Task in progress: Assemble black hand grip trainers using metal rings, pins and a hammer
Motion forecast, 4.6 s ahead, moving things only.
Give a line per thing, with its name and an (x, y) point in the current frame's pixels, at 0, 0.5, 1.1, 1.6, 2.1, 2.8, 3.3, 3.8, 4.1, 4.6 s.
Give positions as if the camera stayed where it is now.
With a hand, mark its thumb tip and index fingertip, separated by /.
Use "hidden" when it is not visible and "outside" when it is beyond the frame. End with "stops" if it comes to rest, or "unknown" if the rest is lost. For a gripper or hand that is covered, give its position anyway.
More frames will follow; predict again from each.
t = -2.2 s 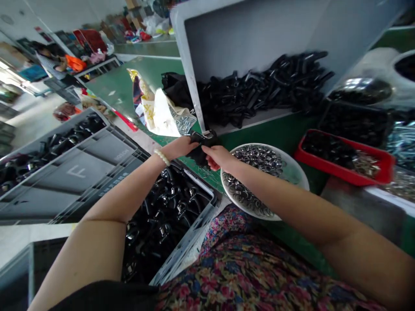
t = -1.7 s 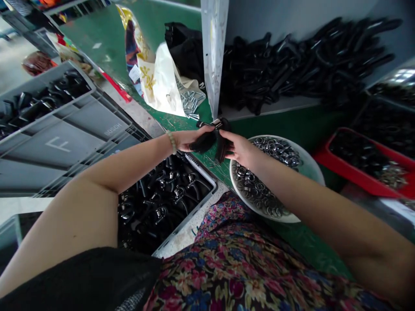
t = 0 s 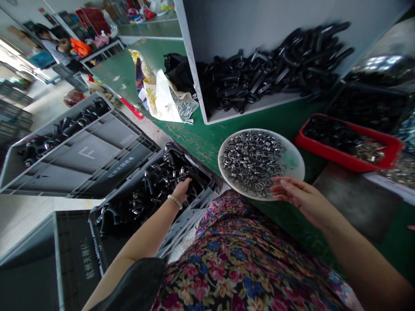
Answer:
right hand: (280, 182)/(273, 181) (280, 182)/(275, 182) (282, 183)/(277, 182) (276, 184)/(271, 182) (281, 185)/(276, 183) (304, 192)/(296, 188) (296, 189)/(288, 187) outside outside outside

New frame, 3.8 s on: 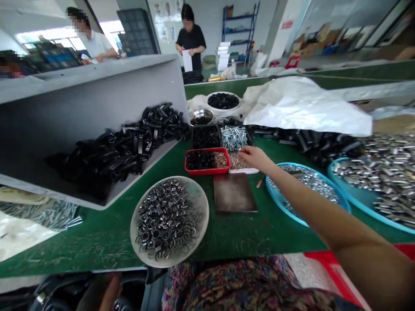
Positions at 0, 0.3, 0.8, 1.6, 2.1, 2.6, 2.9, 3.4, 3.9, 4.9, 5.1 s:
silver bolt: hidden hidden (240, 139) (244, 189) (246, 214) (239, 210) (237, 207) (239, 218) (327, 209) (272, 206) (274, 200)
small black adjustment knob: hidden hidden hidden (239, 189) (245, 217) (246, 213) (243, 215) (246, 227) (338, 211) (282, 212) (282, 207)
metal spring ring: hidden hidden hidden hidden hidden hidden (192, 202) (229, 204) hidden (268, 201) (271, 197)
left hand: (143, 248)/(142, 242) (210, 147)/(211, 148) (214, 148)/(216, 145) (248, 197)/(244, 182) (244, 219)/(245, 214) unknown
right hand: (239, 154)/(238, 156) (228, 142)/(230, 140) (240, 141)/(238, 142) (244, 196)/(243, 188) (243, 204)/(246, 205) (246, 217)/(244, 211) (244, 217)/(243, 211) (252, 232)/(240, 226) (339, 215)/(339, 208) (285, 211)/(277, 206) (283, 208)/(277, 203)

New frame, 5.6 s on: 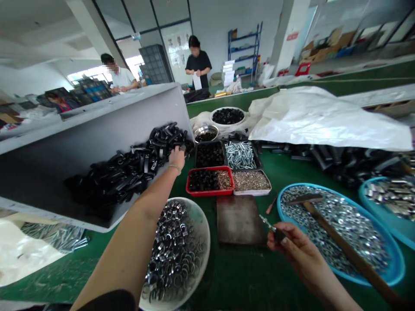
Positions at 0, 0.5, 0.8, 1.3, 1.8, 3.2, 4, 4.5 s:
silver bolt: (267, 224) (269, 217) (246, 221) (253, 246) (256, 261) hidden hidden hidden
small black adjustment knob: (279, 234) (280, 228) (254, 233) (260, 261) (265, 270) hidden hidden hidden
metal spring ring: (265, 221) (267, 215) (244, 217) hidden hidden hidden hidden hidden
curved black grip handle: hidden hidden (213, 217) (232, 242) (239, 252) (229, 223) (237, 222) (240, 218)
right hand: (282, 236)/(277, 229) (281, 226)/(276, 221) (258, 237)/(252, 226) (267, 272)/(254, 262) (269, 271)/(264, 253) (223, 178)/(220, 175) (244, 209)/(246, 212) (253, 212)/(255, 210)

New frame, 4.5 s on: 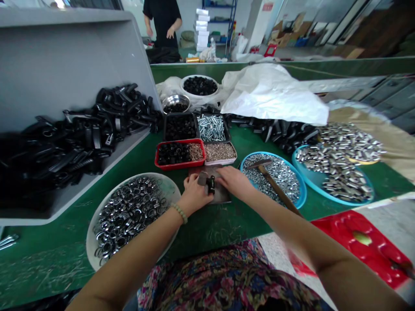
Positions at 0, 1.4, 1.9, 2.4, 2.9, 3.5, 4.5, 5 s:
curved black grip handle: (210, 184) (212, 177) (214, 184) (206, 182) (209, 182) (218, 182) (201, 216) (212, 216)
long black grip handle: hidden hidden hidden hidden hidden (276, 121) (250, 218) (234, 219)
shiny metal cap: hidden hidden (262, 165) (221, 173) (218, 178) (213, 164) (212, 189) (216, 186)
left hand: (210, 193)/(209, 177) (220, 168)/(212, 159) (226, 178)/(215, 167) (220, 180)/(210, 166) (224, 183)/(221, 172) (218, 168)/(216, 170) (215, 195)/(204, 194) (219, 191)/(212, 192)
right hand: (221, 177)/(223, 175) (311, 166)/(310, 166) (265, 168)/(264, 162) (225, 176)/(223, 170) (226, 178)/(220, 178) (271, 118)/(274, 117) (219, 181)/(228, 193) (221, 177)/(221, 192)

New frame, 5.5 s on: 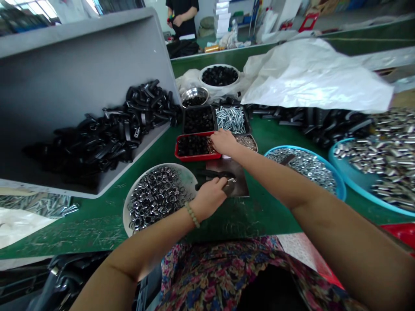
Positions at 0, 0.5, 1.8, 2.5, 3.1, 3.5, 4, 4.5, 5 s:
wooden-handled hammer: (321, 187) (321, 187) (307, 181) (256, 183) (298, 165) (310, 185) stops
curved black grip handle: (214, 187) (216, 188) (222, 187) (220, 186) (236, 186) (233, 194) stops
long black grip handle: (213, 175) (216, 176) (220, 174) (214, 178) (220, 174) (218, 187) stops
shiny metal cap: (231, 181) (232, 181) (232, 181) (232, 181) (241, 164) (228, 173) stops
left hand: (222, 192)/(225, 191) (211, 138)/(211, 142) (223, 178)/(220, 178) (219, 189)/(219, 170) (226, 182)/(229, 183) (233, 148)/(229, 148) (238, 140)/(237, 141) (240, 138)/(237, 141) (240, 133)/(238, 137)
right hand: (211, 142)/(212, 142) (227, 147)/(227, 147) (292, 174)/(296, 170) (243, 183)/(239, 175) (271, 158)/(271, 152) (239, 142)/(239, 141) (236, 165)/(234, 167) (233, 169)/(232, 171) (233, 169)/(231, 171)

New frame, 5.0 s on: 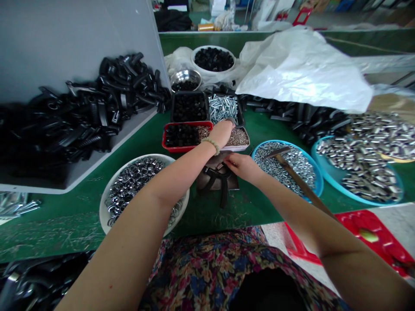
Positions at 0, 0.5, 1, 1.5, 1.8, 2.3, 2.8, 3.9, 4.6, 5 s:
wooden-handled hammer: (298, 180) (298, 180) (298, 180) (298, 180) (298, 180) (298, 180) (299, 178) (255, 176) (271, 177) (273, 183)
long black grip handle: (210, 181) (210, 182) (211, 180) (213, 176) (213, 179) (213, 179) (213, 178) (213, 178) (213, 182) (218, 177)
left hand: (235, 125)/(233, 129) (214, 167)/(213, 167) (217, 172)/(213, 171) (216, 176)/(215, 175) (215, 182)/(218, 175) (215, 183)/(218, 174) (216, 184)/(216, 175) (215, 178)/(213, 166) (232, 138)/(230, 139) (224, 173)/(220, 174)
right hand: (226, 162)/(223, 164) (225, 163)/(223, 164) (226, 166)/(225, 167) (233, 159)/(231, 157) (226, 162)/(225, 163) (225, 164)/(222, 165) (289, 174)/(292, 166) (250, 180)/(244, 163) (269, 180)/(264, 166) (268, 184)/(264, 171)

